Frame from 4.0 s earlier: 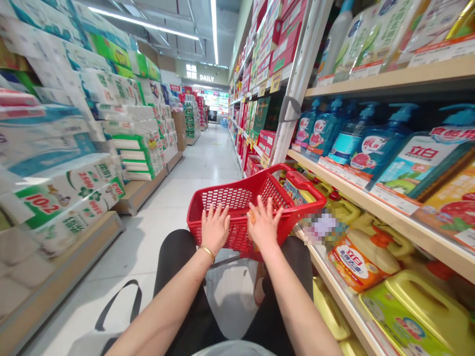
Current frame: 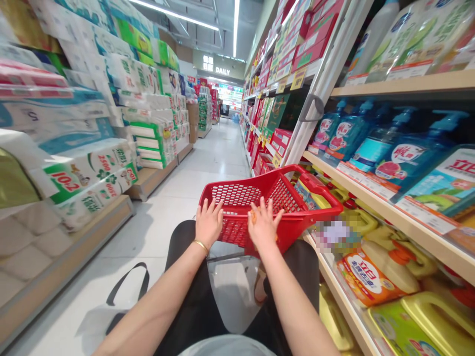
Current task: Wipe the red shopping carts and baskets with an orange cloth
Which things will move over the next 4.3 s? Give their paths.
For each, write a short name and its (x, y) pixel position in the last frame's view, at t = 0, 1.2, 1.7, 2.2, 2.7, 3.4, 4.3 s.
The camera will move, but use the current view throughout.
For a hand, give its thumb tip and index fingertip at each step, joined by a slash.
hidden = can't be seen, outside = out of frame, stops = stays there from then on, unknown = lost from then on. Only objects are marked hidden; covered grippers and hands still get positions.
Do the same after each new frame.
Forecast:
orange cloth: (255, 220) (271, 216) (267, 223) (242, 221) (234, 221) (228, 219) (264, 223)
right hand: (253, 213)/(254, 203) (267, 211)/(269, 202) (262, 212)/(263, 203) (242, 214)/(243, 203) (232, 215)/(233, 204) (226, 215)/(227, 205) (261, 214)/(261, 204)

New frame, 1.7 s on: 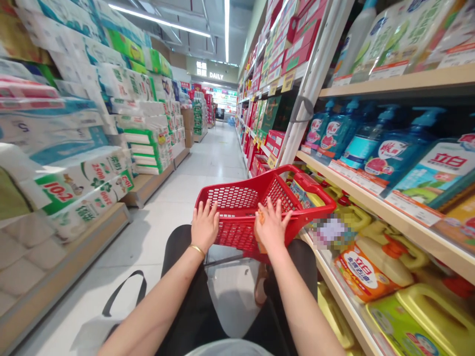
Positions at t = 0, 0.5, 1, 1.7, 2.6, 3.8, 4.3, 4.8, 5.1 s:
orange cloth: (261, 223) (237, 223) (228, 224) (223, 223) (259, 224) (230, 224) (264, 218) (270, 224) (238, 224)
right hand: (256, 213)/(257, 204) (236, 216)/(237, 206) (226, 218)/(227, 207) (221, 218)/(222, 208) (255, 215)/(255, 205) (227, 219)/(228, 209) (261, 213)/(262, 205) (266, 214)/(266, 206) (237, 216)/(237, 208)

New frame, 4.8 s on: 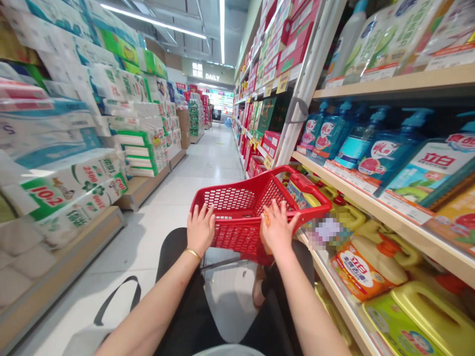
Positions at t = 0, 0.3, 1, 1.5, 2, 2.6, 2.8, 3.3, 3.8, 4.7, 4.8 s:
orange cloth: (266, 225) (234, 226) (240, 225) (280, 220) (225, 232) (223, 227) (242, 235) (322, 264) (295, 262) (237, 218) (217, 223)
right hand: (262, 215)/(262, 207) (233, 218)/(234, 210) (238, 217)/(239, 209) (273, 213)/(274, 204) (224, 222)/(225, 211) (219, 221)/(220, 210) (241, 224)/(239, 216) (319, 232)/(325, 233) (290, 226)/(291, 225) (235, 213)/(238, 203) (218, 217)/(221, 206)

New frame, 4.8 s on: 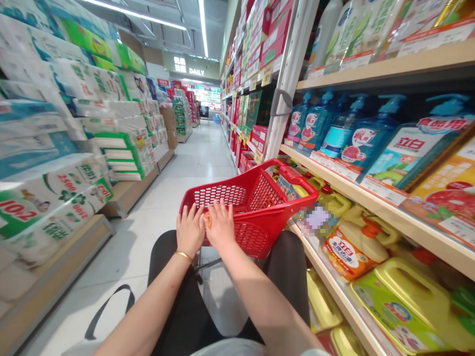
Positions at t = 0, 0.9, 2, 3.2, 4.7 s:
orange cloth: (209, 222) (233, 224) (235, 220) (264, 210) (243, 229)
right hand: (208, 217)/(212, 205) (232, 211)/(233, 204) (236, 215)/(235, 208) (261, 212)/(260, 206) (241, 220)/(240, 213)

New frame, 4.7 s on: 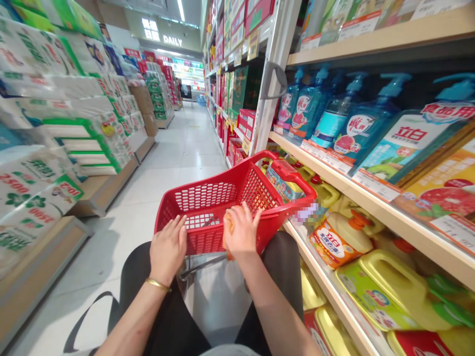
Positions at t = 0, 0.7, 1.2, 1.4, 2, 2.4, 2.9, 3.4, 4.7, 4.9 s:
orange cloth: (230, 229) (197, 235) (239, 216) (211, 227) (215, 225) (240, 217) (271, 206) (241, 223) (261, 213) (231, 221)
left hand: (186, 230)/(187, 216) (186, 228)/(187, 214) (187, 227)/(188, 213) (187, 229)/(187, 214) (187, 230)/(187, 214) (187, 227)/(187, 214) (188, 228)/(186, 212) (187, 228)/(186, 213) (197, 218)/(193, 205) (197, 219)/(193, 206)
right hand: (227, 220)/(227, 212) (196, 230)/(196, 214) (233, 219)/(234, 204) (208, 231)/(205, 218) (211, 231)/(208, 218) (235, 214)/(235, 203) (261, 211)/(263, 197) (239, 218)/(239, 203) (254, 208)/(257, 196) (229, 216)/(232, 203)

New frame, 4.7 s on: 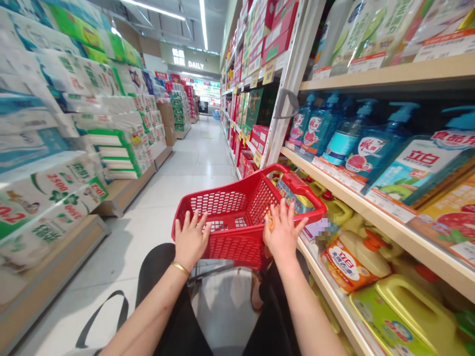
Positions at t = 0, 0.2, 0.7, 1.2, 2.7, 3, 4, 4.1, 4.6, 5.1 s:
orange cloth: (271, 224) (241, 230) (246, 235) (264, 228) (251, 228) (233, 238) (251, 231) (245, 231) (238, 234) (265, 226)
left hand: (210, 225)/(206, 212) (209, 226)/(206, 213) (209, 225)/(207, 213) (207, 225)/(207, 214) (207, 226)/(206, 214) (207, 227)/(206, 214) (213, 227)/(212, 213) (219, 230)/(220, 214) (223, 232)/(223, 216) (222, 232)/(223, 216)
right hand: (264, 219)/(267, 207) (239, 225)/(243, 213) (242, 225)/(245, 214) (261, 221)/(261, 211) (248, 224)/(248, 215) (229, 230)/(229, 222) (249, 223)/(255, 209) (242, 225)/(247, 211) (232, 229)/(237, 216) (260, 222)/(264, 208)

